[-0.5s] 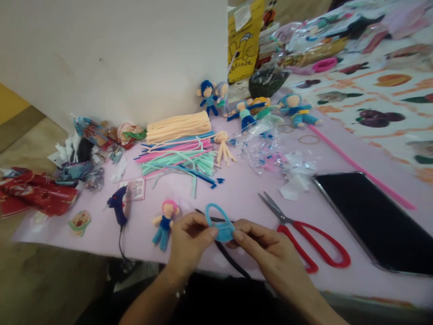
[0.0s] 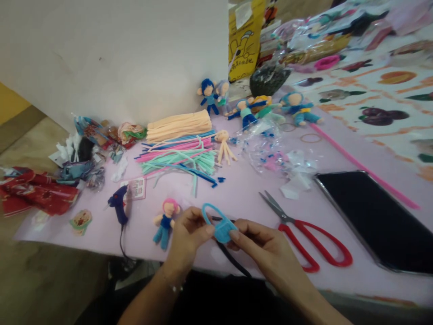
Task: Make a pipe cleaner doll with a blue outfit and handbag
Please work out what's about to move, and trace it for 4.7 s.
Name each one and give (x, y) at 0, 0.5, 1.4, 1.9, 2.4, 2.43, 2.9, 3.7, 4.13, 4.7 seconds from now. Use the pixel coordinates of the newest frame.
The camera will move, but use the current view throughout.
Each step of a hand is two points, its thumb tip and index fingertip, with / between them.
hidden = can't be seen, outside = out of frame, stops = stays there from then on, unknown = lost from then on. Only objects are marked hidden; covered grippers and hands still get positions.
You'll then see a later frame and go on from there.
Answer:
light blue pipe cleaner handbag: (221, 227) (216, 241) (217, 237) (216, 231) (215, 226) (215, 226) (214, 227) (213, 228) (236, 207) (222, 217)
left hand: (216, 224)/(208, 221) (217, 237)/(207, 227) (214, 238)/(204, 224) (213, 233)/(207, 236) (210, 228)/(205, 233) (210, 227)/(204, 231) (209, 227)/(203, 235) (208, 226)/(203, 236) (151, 209)/(150, 208) (167, 222)/(163, 215)
right hand: (224, 228)/(230, 243) (224, 241)/(232, 259) (225, 238)/(231, 256) (220, 235)/(225, 252) (217, 232)/(222, 246) (216, 231)/(222, 246) (217, 232)/(217, 242) (216, 230)/(220, 243) (234, 215)/(237, 222) (222, 222)/(224, 233)

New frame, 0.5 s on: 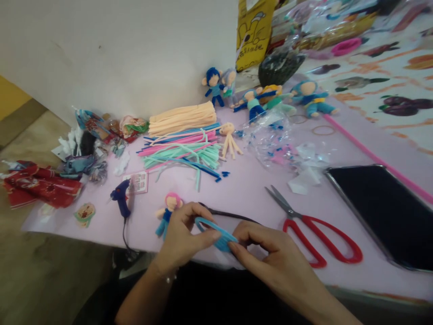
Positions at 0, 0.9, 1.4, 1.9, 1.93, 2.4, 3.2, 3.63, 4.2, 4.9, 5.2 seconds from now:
light blue pipe cleaner handbag: (220, 236) (221, 232) (221, 226) (219, 221) (219, 221) (219, 222) (217, 222) (241, 202) (227, 212) (205, 234) (209, 239)
pink-haired doll in blue outfit: (168, 215) (168, 215) (168, 215) (168, 215) (168, 215) (168, 215) (168, 215) (168, 215) (168, 213) (188, 220) (191, 222)
left hand: (221, 232)/(211, 222) (218, 233)/(208, 219) (217, 228)/(211, 230) (214, 223)/(208, 227) (214, 222)/(208, 226) (214, 222)/(206, 230) (212, 221)/(206, 231) (153, 204)/(153, 202) (170, 216)/(165, 209) (187, 220)/(183, 209) (193, 227)/(185, 211)
right hand: (228, 236)/(237, 254) (230, 233)/(235, 251) (224, 230)/(229, 247) (221, 226)/(226, 241) (221, 226)/(226, 241) (221, 227)/(221, 237) (220, 225)/(224, 237) (240, 210)/(242, 217) (227, 217)/(228, 228) (210, 233)/(218, 251) (210, 233)/(215, 248)

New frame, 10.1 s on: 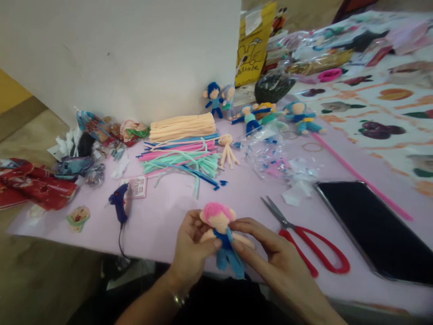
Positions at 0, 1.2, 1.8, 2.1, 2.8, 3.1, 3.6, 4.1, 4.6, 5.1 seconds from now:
light blue pipe cleaner handbag: (235, 258) (225, 264) (226, 264) (226, 252) (199, 226) (207, 229) (204, 243) (214, 254) (225, 253) (222, 256)
pink-haired doll in blue outfit: (223, 239) (216, 241) (217, 241) (212, 235) (185, 211) (195, 216) (187, 219) (191, 225) (175, 212) (174, 213)
left hand: (225, 240)/(208, 218) (220, 240)/(208, 220) (220, 242)/(208, 218) (212, 231)/(204, 214) (183, 206)/(178, 202) (193, 213)/(192, 202) (185, 217)/(188, 211) (186, 219)/(188, 212) (175, 207)/(169, 200) (193, 232)/(200, 232)
right hand: (229, 237)/(222, 226) (226, 243)/(224, 238) (226, 243)/(225, 237) (237, 243)/(230, 230) (233, 229)/(228, 223) (250, 232)/(244, 225) (216, 234)/(208, 232) (219, 246)/(225, 254) (234, 242)/(235, 253) (232, 245)/(233, 258)

